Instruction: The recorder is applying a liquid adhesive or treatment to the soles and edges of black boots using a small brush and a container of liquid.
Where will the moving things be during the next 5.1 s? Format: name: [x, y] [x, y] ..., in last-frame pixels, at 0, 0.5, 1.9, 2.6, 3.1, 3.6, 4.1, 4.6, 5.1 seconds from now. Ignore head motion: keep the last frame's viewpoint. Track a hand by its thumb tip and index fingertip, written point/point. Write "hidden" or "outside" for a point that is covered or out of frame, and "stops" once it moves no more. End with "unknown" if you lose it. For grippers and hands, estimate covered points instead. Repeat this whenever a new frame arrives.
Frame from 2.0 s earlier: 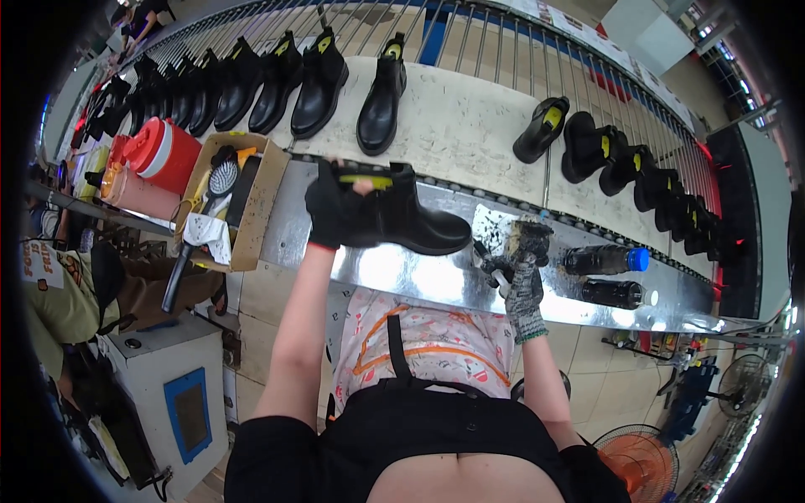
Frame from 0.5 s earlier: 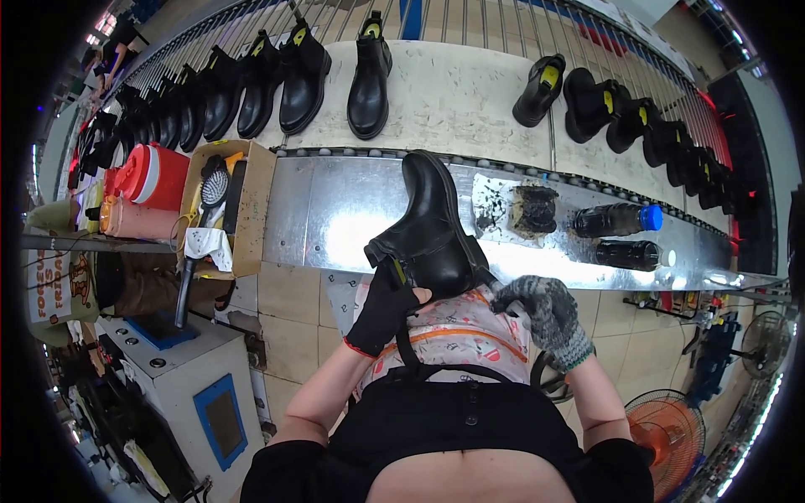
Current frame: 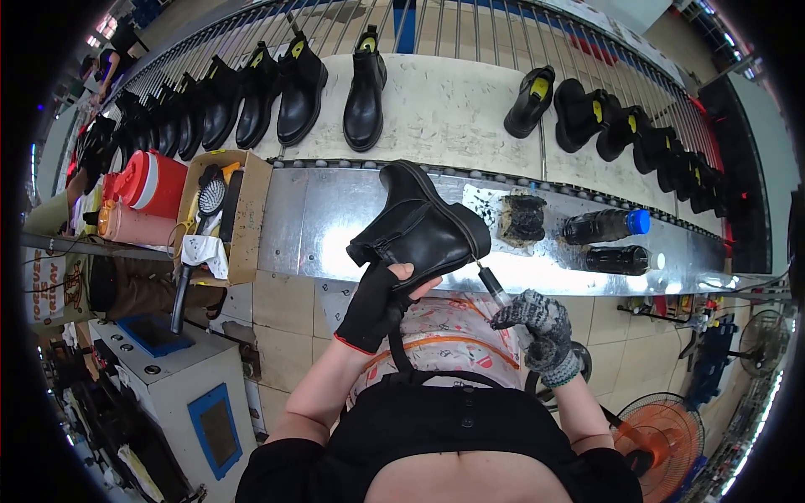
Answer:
black ankle boot: [421, 233] [419, 187] [474, 90] stops
black ankle boot: [365, 98] [365, 98] [367, 107] [373, 210] [369, 224] [349, 232] [377, 228] stops
small applicator brush: [493, 284] [528, 267] [536, 261] [527, 268] [523, 271] [517, 265] [476, 214] [452, 213] [448, 209]
left hand: [407, 265]/[417, 248] [392, 217]/[408, 205] [378, 138]/[348, 121] [388, 232]/[355, 205] [359, 128]/[385, 163] [275, 185]/[320, 228] [313, 175]/[350, 234] [318, 176]/[354, 230] [319, 170]/[355, 226]
right hand: [510, 324]/[500, 323] [511, 284]/[530, 260] [526, 271]/[529, 258] [514, 277]/[532, 258] [517, 281]/[530, 262] [522, 271]/[522, 261] [486, 273]/[485, 242] [457, 292]/[451, 241] [456, 274]/[452, 241]

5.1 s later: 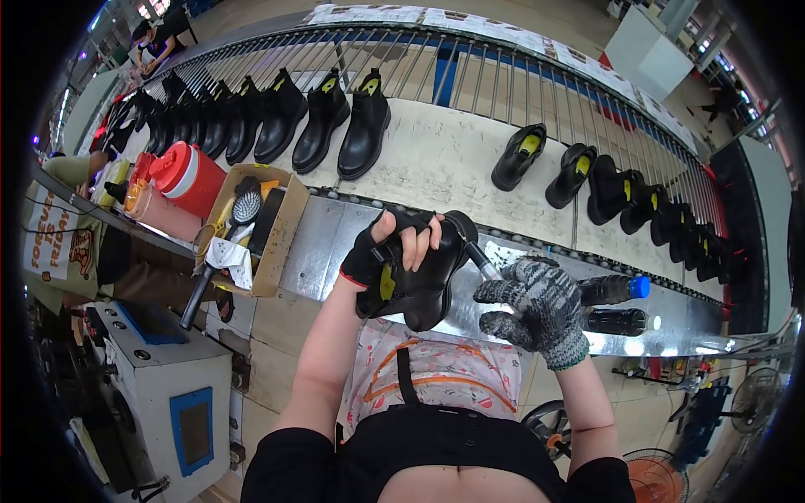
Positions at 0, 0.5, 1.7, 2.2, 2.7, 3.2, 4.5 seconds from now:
black ankle boot: [419, 270] [397, 256] [398, 242] [403, 246] [409, 273] [435, 290] [447, 280]
small applicator brush: [485, 265] [443, 255] [467, 303] [484, 298] [492, 293] [485, 301] [504, 330]
left hand: [382, 210]/[400, 267] [336, 183]/[358, 234] [332, 163]/[363, 186] [372, 186]/[351, 172] [391, 269]/[342, 245] [416, 324]/[389, 283] [424, 290]/[432, 285]
right hand: [484, 324]/[484, 294] [449, 306]/[442, 284] [481, 305]/[467, 314] [512, 288]/[488, 298] [500, 294]/[497, 293] [498, 302]/[485, 307] [501, 379]/[500, 361]

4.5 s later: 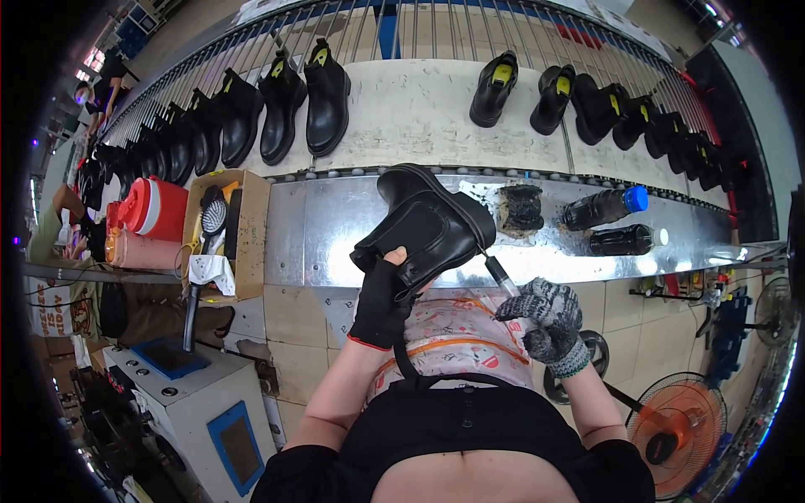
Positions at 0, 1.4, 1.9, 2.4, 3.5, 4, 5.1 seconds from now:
black ankle boot: [425, 233] [428, 87] stops
small applicator brush: [501, 275] [526, 248] [531, 266] [582, 134] [470, 197] [485, 201] [526, 258]
left hand: [402, 250]/[412, 242] [403, 213]/[389, 187] [401, 241]/[391, 216] [401, 237]/[394, 211] [402, 240]/[395, 213] [410, 240]/[402, 214] [402, 236]/[394, 209]
right hand: [508, 331]/[504, 311] [517, 253]/[521, 250] [530, 278]/[524, 284] [548, 157]/[547, 126] [448, 211]/[452, 204] [468, 209]/[472, 202] [502, 280]/[501, 279]

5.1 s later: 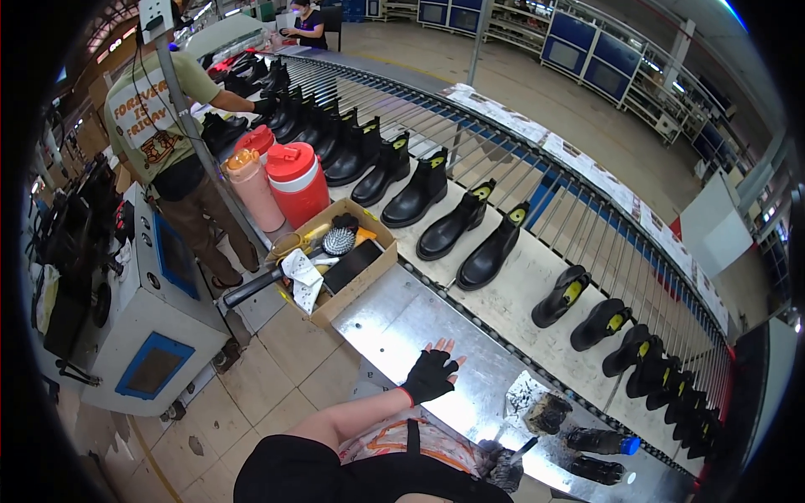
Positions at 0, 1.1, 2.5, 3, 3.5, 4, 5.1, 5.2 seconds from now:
black ankle boot: [493, 250] [498, 247] [449, 371] [446, 363] [441, 365] [451, 361] [510, 378] [518, 383]
small applicator brush: [523, 450] [493, 388] [536, 442] [533, 444] [526, 442] [531, 438] [531, 423] [538, 414]
left hand: [453, 378]/[464, 357] [485, 292]/[476, 260] [471, 315]/[474, 312] [489, 297]/[486, 323] [481, 292]/[479, 324] [475, 316]/[481, 338] [422, 337]/[449, 370] [429, 343]/[453, 373]
right hand: [495, 455]/[493, 454] [471, 392]/[490, 378] [530, 438]/[551, 430] [531, 449]/[541, 442] [518, 443]/[523, 436] [519, 443]/[522, 435] [530, 448]/[528, 440] [536, 439]/[533, 431]

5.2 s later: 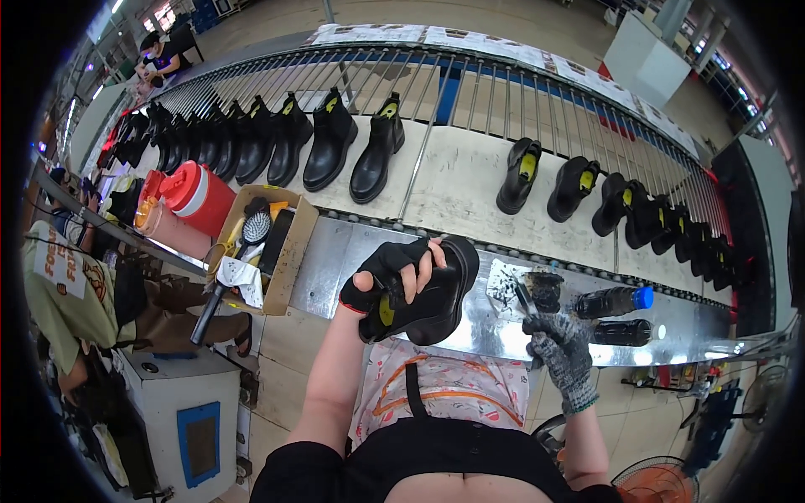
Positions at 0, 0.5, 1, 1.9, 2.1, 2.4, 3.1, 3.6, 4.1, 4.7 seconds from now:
black ankle boot: [428, 289] [433, 290] [431, 290] [394, 263] [395, 261] [399, 260] [406, 259] [421, 285] [438, 298] [432, 301]
small applicator brush: [527, 304] [495, 290] [489, 287] [449, 289] [452, 294] [458, 303] [486, 316] [497, 303] [487, 301] [482, 332]
left hand: [345, 281]/[403, 300] [358, 286]/[412, 303] [357, 284]/[411, 303] [313, 208]/[360, 235] [316, 197]/[358, 224] [320, 188]/[361, 212] [373, 210]/[359, 198] [411, 288]/[367, 267] [419, 329]/[387, 299] [414, 352]/[410, 329]
right hand: [538, 333]/[532, 325] [493, 362]/[494, 311] [492, 358]/[494, 311] [459, 316]/[449, 309] [464, 317]/[455, 316] [470, 320]/[461, 322] [498, 316]/[486, 317] [511, 302]/[496, 307] [503, 303]/[483, 309] [486, 331]/[478, 331]

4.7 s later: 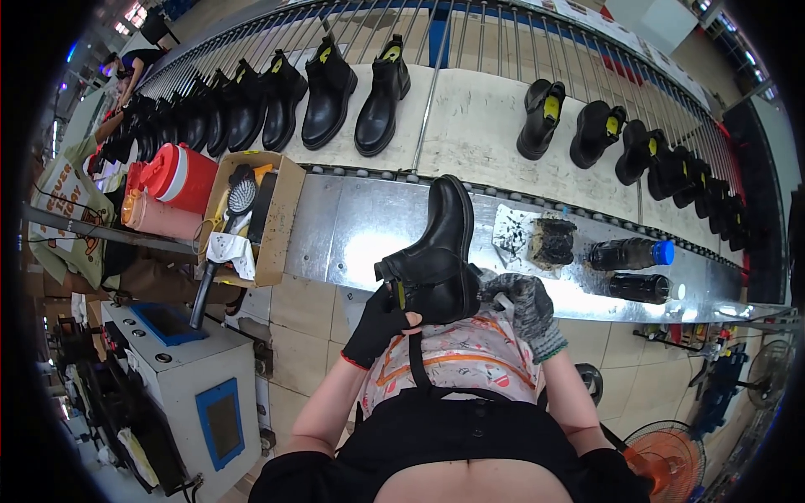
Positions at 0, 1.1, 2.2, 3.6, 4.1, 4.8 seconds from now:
black ankle boot: [436, 255] [445, 241] [480, 103] stops
small applicator brush: [493, 290] [513, 306] [552, 280] stops
left hand: [418, 315]/[414, 289] [425, 276]/[436, 262] [501, 123]/[478, 94] [479, 231]/[477, 204] stops
right hand: [497, 290]/[489, 288] [525, 348]/[515, 334] [539, 284]/[543, 279] [533, 285]/[546, 276] [535, 284]/[545, 275] [542, 294]/[549, 288]

